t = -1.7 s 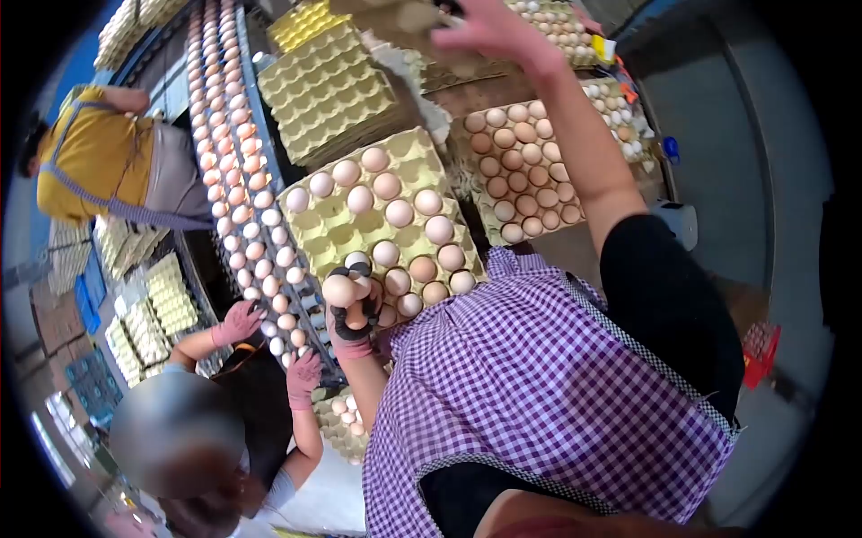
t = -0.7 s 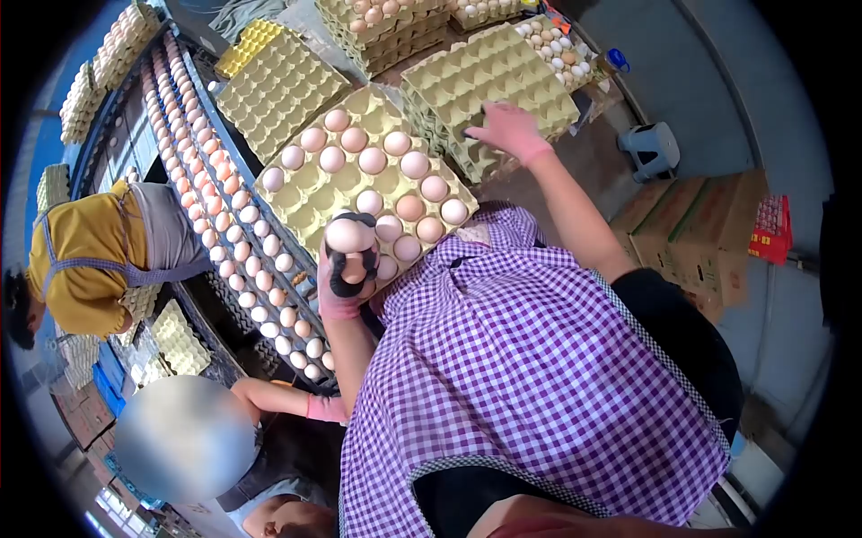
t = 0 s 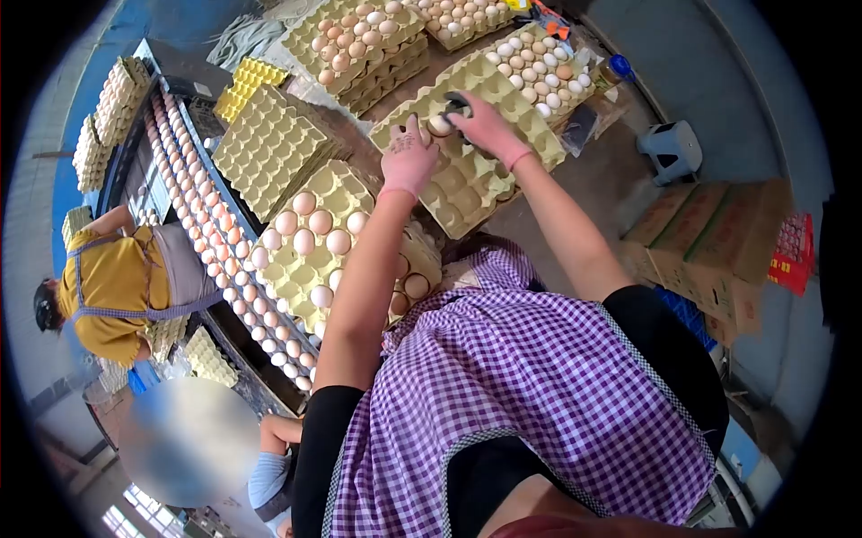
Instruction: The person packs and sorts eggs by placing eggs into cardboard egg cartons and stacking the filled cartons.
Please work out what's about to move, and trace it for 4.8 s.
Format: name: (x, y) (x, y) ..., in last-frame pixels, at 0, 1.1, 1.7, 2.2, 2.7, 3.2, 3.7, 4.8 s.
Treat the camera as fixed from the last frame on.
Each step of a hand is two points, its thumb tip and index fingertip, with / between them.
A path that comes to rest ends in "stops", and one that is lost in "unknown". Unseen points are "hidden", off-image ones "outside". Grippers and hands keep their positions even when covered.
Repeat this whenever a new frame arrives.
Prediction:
handful of eggs: (415, 141) (428, 158) stops
left hand: (432, 144)/(414, 120) (247, 279)/(236, 269) (299, 276)/(293, 270) (279, 294)/(270, 290) (261, 256)/(252, 237) (269, 259)/(270, 245) (343, 253)/(329, 236) (406, 150)/(394, 139)
right hand: (449, 117)/(452, 99) (288, 232)/(273, 221) (290, 229)/(277, 212) (311, 197)/(306, 193) (312, 252)/(302, 235) (356, 172)/(344, 168) (378, 245)/(365, 233) (464, 153)/(465, 125)

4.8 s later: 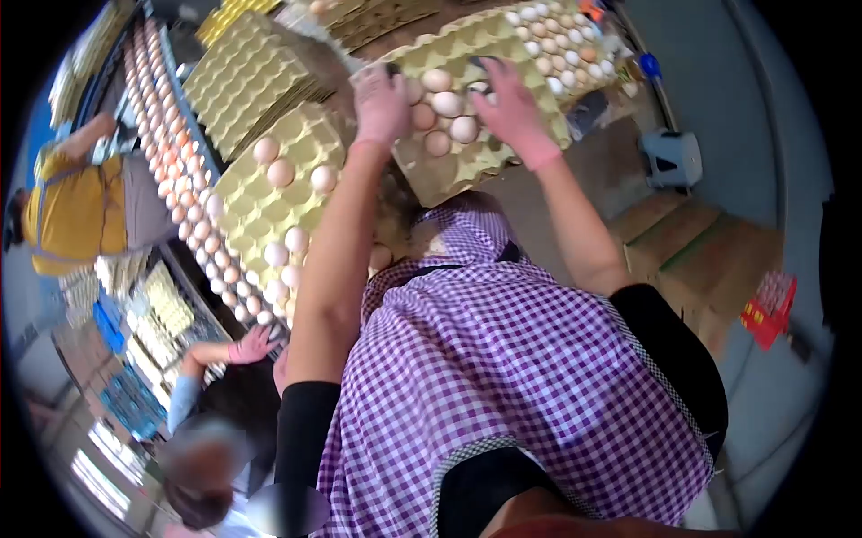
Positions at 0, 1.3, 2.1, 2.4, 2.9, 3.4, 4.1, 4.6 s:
cream egg: hidden hidden (345, 239) (333, 238) (265, 229) (268, 237) (425, 106) hidden
left hand: (402, 82)/(390, 68) (332, 306)/(319, 288) (263, 302)/(249, 292) (256, 307)/(242, 298) (272, 296)/(257, 283) (251, 232)/(242, 220) (249, 253)/(231, 239) (258, 287)/(233, 276)
right hand: (473, 97)/(481, 66) (334, 263)/(317, 245) (349, 251)/(338, 229) (335, 248)/(326, 224) (270, 240)/(262, 212) (268, 247)/(266, 224) (419, 117)/(427, 95) (327, 193)/(324, 161)

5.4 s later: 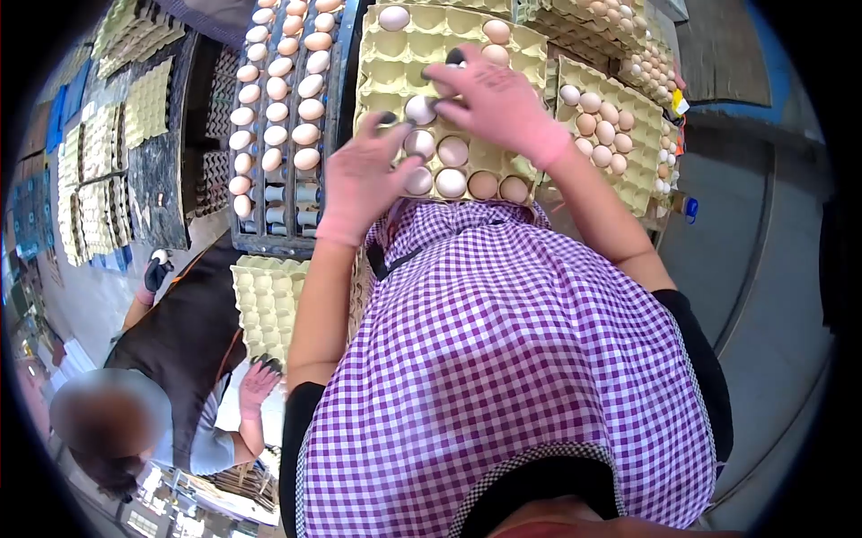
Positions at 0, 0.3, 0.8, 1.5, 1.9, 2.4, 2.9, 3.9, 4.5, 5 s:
pale pink egg: (393, 19) (393, 19) (393, 19) (393, 19) (393, 19) (358, 67) (325, 121) hidden hidden hidden
light brown egg: (497, 31) (497, 31) (497, 31) (497, 31) (497, 31) (533, 35) (579, 43) hidden hidden hidden
light brown egg: (496, 55) (496, 55) (496, 55) (496, 55) (496, 55) (496, 55) (602, 83) hidden hidden hidden
brown egg: (391, 178) (391, 178) (391, 178) (391, 178) (391, 178) (391, 178) (391, 178) (310, 214) hidden hidden
white egg: (420, 110) (411, 118) (260, 199) (271, 191) hidden hidden hidden hidden hidden hidden
left hand: (405, 153)/(398, 126) (407, 172)/(394, 151) (267, 225)/(254, 229) (248, 220)/(231, 223) (333, 64)/(293, 46) outside (344, 105)/(330, 83) (319, 221)/(294, 219) (286, 196)/(252, 193) (489, 190)/(485, 151)
right hand: (447, 102)/(437, 72) (429, 116)/(411, 93) (261, 198)/(249, 177) (302, 212)/(274, 186) (532, 8)/outside (553, 17)/outside (584, 58)/(548, 26) (306, 192)/(291, 168) (282, 194)/(264, 196) (616, 127)/(618, 103)

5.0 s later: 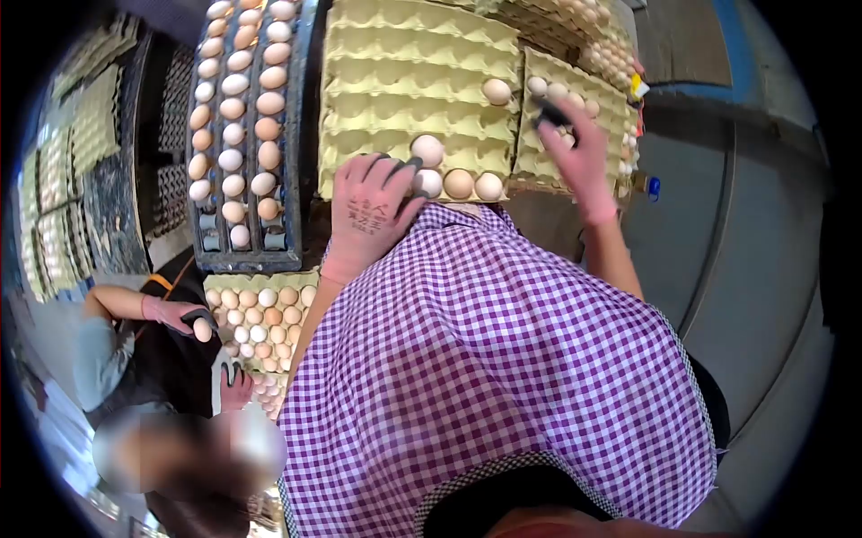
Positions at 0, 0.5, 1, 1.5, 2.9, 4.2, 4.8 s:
cream egg: (497, 91) (497, 91) (497, 91) (497, 91) (497, 91) (524, 174) hidden
pale pink egg: (489, 187) (489, 187) (489, 187) (489, 187) (489, 187) (510, 149) (268, 217)
brown egg: (458, 184) (458, 184) (458, 184) (458, 184) (458, 184) (455, 171) (285, 239)
white egg: (428, 183) (418, 186) (425, 190) (568, 12) hidden hidden hidden
pale pink egg: (427, 151) (422, 151) (500, 124) (587, 30) hidden hidden hidden
left hand: (414, 202)/(406, 169) (414, 206)/(405, 176) (413, 215)/(398, 180) (403, 142)/(363, 103) (406, 141)/(351, 107) (446, 182)/(451, 150) (291, 243)/(270, 238)
right hand: (532, 129)/(534, 105) (426, 171)/(421, 143) (507, 106)/(473, 105) (565, 18)/(563, 5) outside (524, 154)/(505, 137) (281, 233)/(254, 206)

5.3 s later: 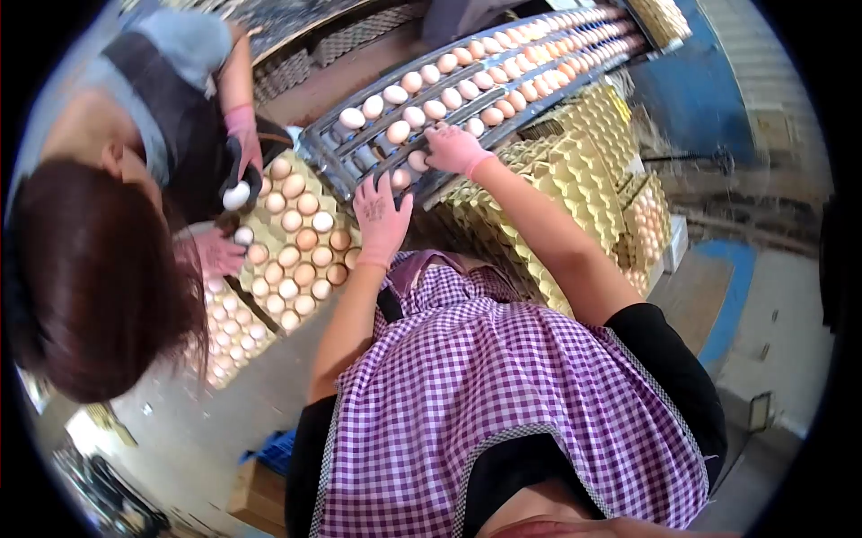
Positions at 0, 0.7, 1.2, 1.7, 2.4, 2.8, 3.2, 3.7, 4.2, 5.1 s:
yellow-green cardboard egg tray: (539, 215) (610, 220) (634, 133) (589, 138) (580, 147) stops
pale pink egg: hidden (568, 149) (568, 149) (568, 149) (564, 151) (581, 152) (575, 205) (562, 273) (558, 287) (549, 309)
left hand: (411, 197)/(389, 173) (598, 237)/(608, 205) (539, 230)/(542, 200) (531, 228)/(533, 196) (529, 225)/(532, 191) (493, 179)/(487, 158) (481, 186)/(482, 173) (511, 194)/(520, 177) (522, 233)/(533, 227) (504, 241)/(508, 226)
right hand: (425, 158)/(429, 138) (584, 295)/(617, 280) (625, 171)/(641, 159) (580, 167)/(594, 151) (579, 157)/(589, 140) (592, 158)/(585, 148) (537, 167)/(544, 167) (576, 258)/(577, 240) (553, 225)/(559, 217) (559, 301)/(564, 288)

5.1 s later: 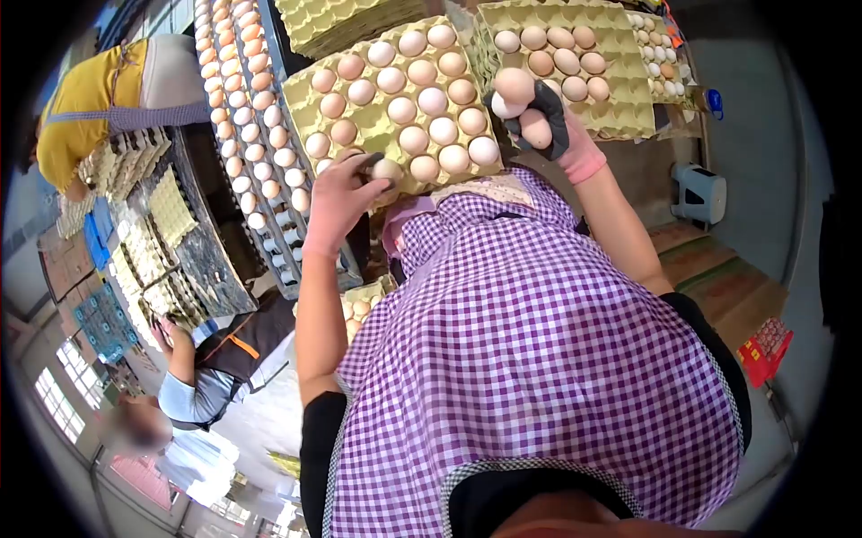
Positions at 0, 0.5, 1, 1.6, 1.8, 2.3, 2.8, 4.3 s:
left hand: (380, 182)/(372, 162) (423, 144)/(417, 124) (540, 10)/outside outside outside (469, 49)/(447, 19) (360, 85)/(350, 60) (426, 183)/(421, 153)
right hand: (520, 115)/(506, 94) (535, 114)/(524, 78) (596, 14)/outside outside outside outside (409, 35)/(402, 7) (500, 64)/(482, 47)

